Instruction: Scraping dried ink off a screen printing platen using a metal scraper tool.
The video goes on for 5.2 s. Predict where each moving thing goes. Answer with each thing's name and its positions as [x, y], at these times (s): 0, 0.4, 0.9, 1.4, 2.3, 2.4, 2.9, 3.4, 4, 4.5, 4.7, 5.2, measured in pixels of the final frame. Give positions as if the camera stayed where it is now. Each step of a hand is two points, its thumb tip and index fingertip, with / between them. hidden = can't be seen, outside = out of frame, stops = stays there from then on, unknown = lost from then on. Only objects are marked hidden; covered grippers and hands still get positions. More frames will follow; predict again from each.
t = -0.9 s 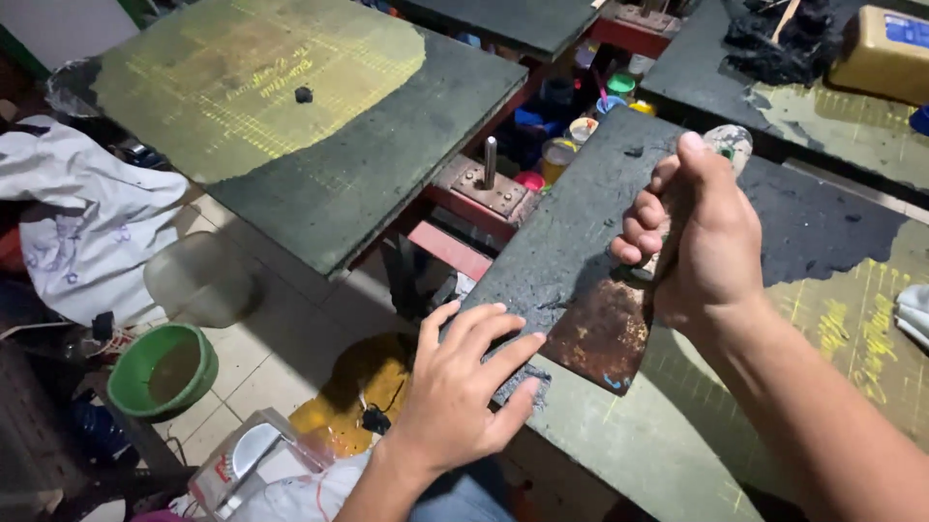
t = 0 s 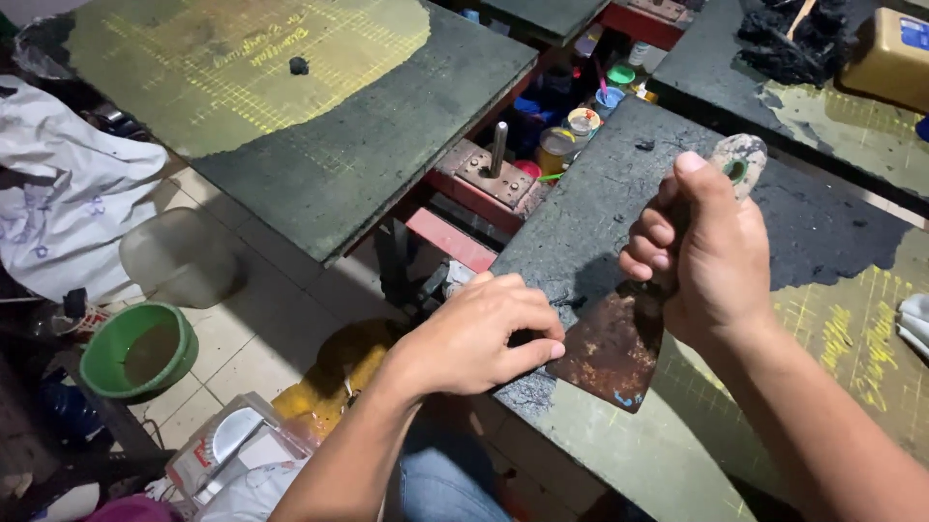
rusty metal scraper: [644, 296] [657, 283] [644, 299] [634, 283] [637, 286] [635, 290] [629, 294] [644, 277] [625, 294] [654, 279] [644, 286] [644, 306]
left hand: [561, 349]/[553, 353] [560, 327]/[559, 335] [559, 341]/[556, 341] [552, 329]/[545, 333] [555, 327]/[553, 329] [557, 335]/[553, 334] [552, 340]/[543, 341] [559, 329]/[552, 334] [546, 340]/[529, 344] [562, 330]/[550, 338] [563, 337]/[550, 345] [555, 352]/[536, 359]
right hand: [680, 158]/[672, 205] [724, 130]/[699, 184] [682, 154]/[668, 206] [693, 136]/[666, 191] [703, 133]/[674, 186] [692, 131]/[667, 193] [670, 145]/[650, 207] [717, 124]/[673, 181] [681, 140]/[646, 200] [726, 122]/[680, 184] [708, 133]/[667, 191] [694, 154]/[667, 217]

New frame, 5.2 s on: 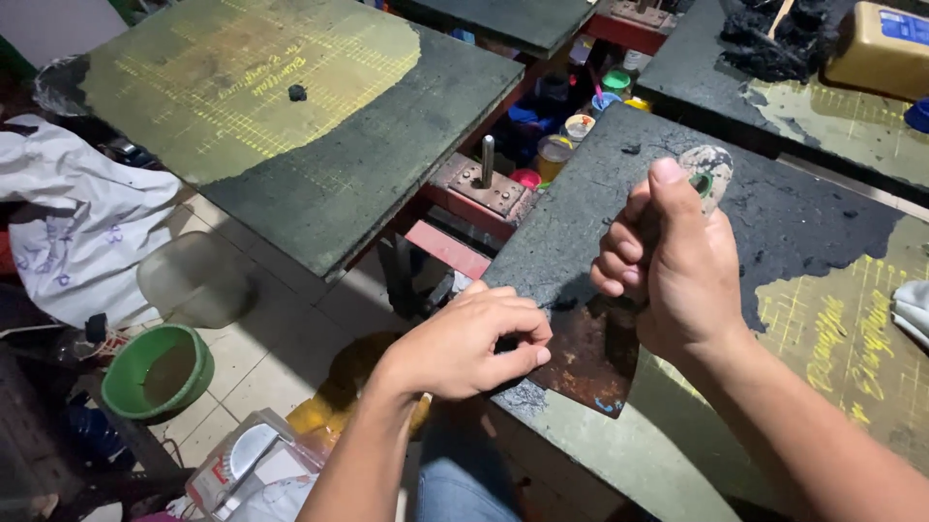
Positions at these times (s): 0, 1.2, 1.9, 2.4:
rusty metal scraper: [621, 303] [616, 295] [626, 292] [664, 271]
left hand: [545, 351]/[527, 359] [538, 355]/[517, 363] [556, 351]/[544, 353] [529, 326]/[539, 333]
right hand: [659, 157]/[639, 217] [618, 181]/[635, 213] [649, 162]/[654, 200] [701, 113]/[673, 168]

